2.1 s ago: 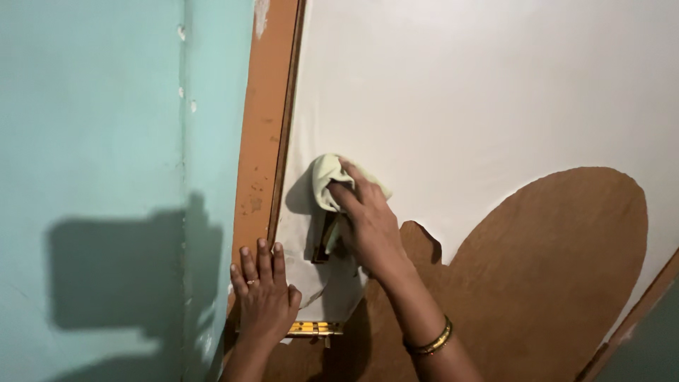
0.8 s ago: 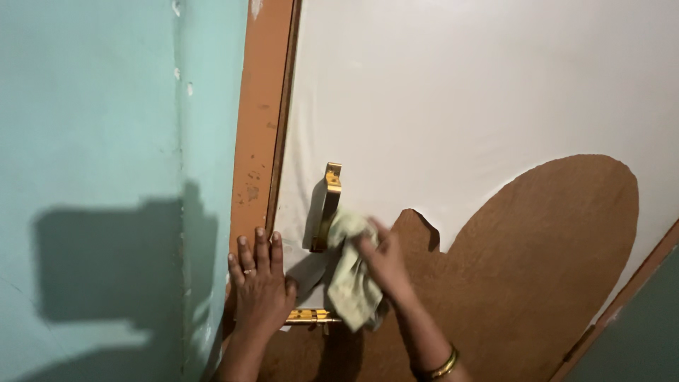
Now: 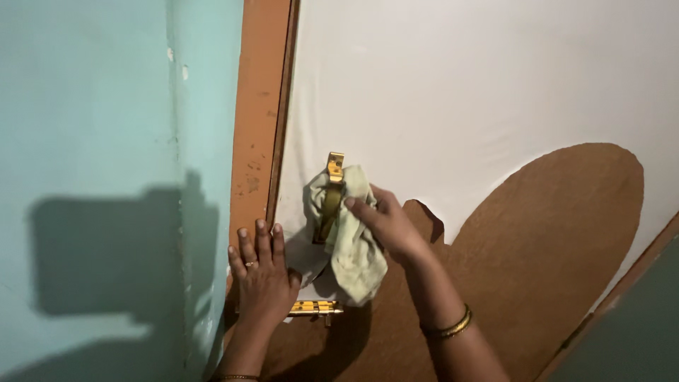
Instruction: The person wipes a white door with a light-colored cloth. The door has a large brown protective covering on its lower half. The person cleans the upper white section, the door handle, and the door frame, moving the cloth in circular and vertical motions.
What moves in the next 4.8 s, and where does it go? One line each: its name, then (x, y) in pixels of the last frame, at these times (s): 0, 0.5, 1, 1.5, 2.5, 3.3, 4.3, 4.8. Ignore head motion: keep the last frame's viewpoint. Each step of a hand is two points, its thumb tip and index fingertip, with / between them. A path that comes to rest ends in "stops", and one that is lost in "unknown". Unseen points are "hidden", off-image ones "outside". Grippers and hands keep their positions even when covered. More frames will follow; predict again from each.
pale green cloth: (349, 233) (348, 233) (423, 224) (381, 224) (475, 232) (577, 214) (608, 191) (604, 179)
left hand: (291, 272)/(273, 227) (292, 273)/(272, 227) (292, 271)/(273, 225) (295, 271)/(274, 228) (397, 304)/(406, 275) (463, 249)/(469, 216) (463, 250)/(467, 215) (459, 248)/(463, 215)
right hand: (347, 205)/(338, 201) (347, 206)/(338, 201) (436, 220)/(441, 203) (343, 237)/(348, 224) (458, 244)/(470, 226) (560, 223)/(586, 211) (602, 184)/(630, 175) (595, 183)/(613, 167)

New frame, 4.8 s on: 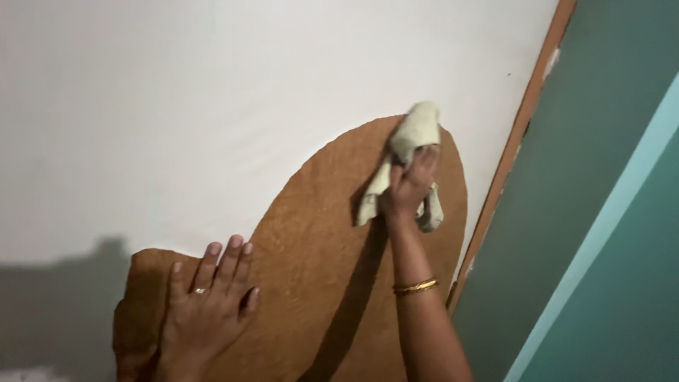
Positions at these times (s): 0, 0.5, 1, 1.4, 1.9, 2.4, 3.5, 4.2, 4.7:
pale green cloth: (408, 157) (456, 249) (486, 184) (460, 278) (467, 253) (434, 337) (442, 288) (446, 266) (440, 304)
left hand: (256, 286)/(247, 244) (260, 286)/(247, 247) (258, 273)/(301, 260) (368, 278)/(372, 243) (368, 275)/(372, 242) (365, 275)/(368, 245) (368, 276)/(372, 244) (368, 273)/(373, 240) (369, 272)/(375, 239)
right hand: (400, 164)/(414, 142) (462, 240)/(470, 239) (490, 188)/(505, 182) (465, 267)/(476, 266) (461, 252)/(480, 244) (445, 312)/(456, 314) (437, 290)/(453, 287) (438, 267)/(446, 265) (443, 293)/(452, 294)

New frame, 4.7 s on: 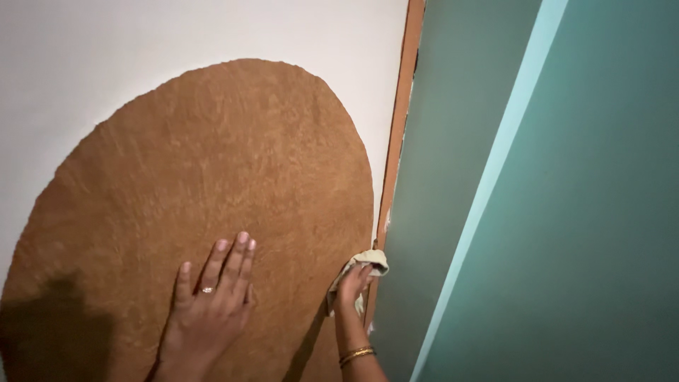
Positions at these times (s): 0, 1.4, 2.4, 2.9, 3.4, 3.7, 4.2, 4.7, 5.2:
pale green cloth: (361, 270) (367, 143) (248, 176) (254, 213) (162, 357) (210, 363) outside outside outside
left hand: (248, 283)/(246, 240) (247, 289)/(245, 246) outside outside outside outside outside outside outside
right hand: (361, 259)/(371, 255) (343, 148)/(357, 131) (211, 213)/(229, 181) (212, 242)/(235, 215) outside/(152, 348) outside/(185, 367) outside outside outside

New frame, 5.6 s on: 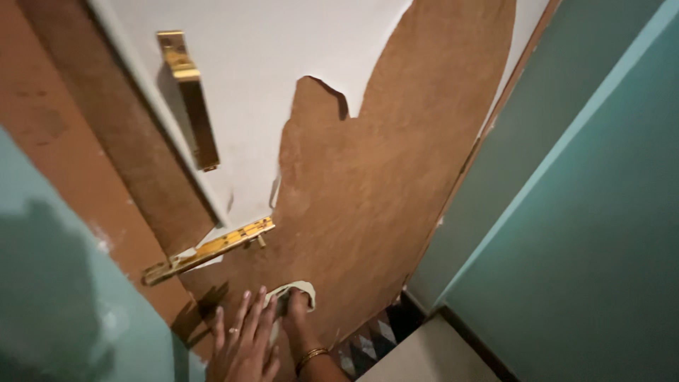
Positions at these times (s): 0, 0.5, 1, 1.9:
pale green cloth: (295, 292) (347, 219) (375, 210) (419, 178)
left hand: (277, 348)/(272, 296) (299, 334)/(298, 283) (345, 313)/(342, 268) (407, 228)/(416, 198)
right hand: (294, 280)/(298, 277) (331, 226)/(347, 216) (364, 209)/(371, 207) (405, 188)/(418, 177)

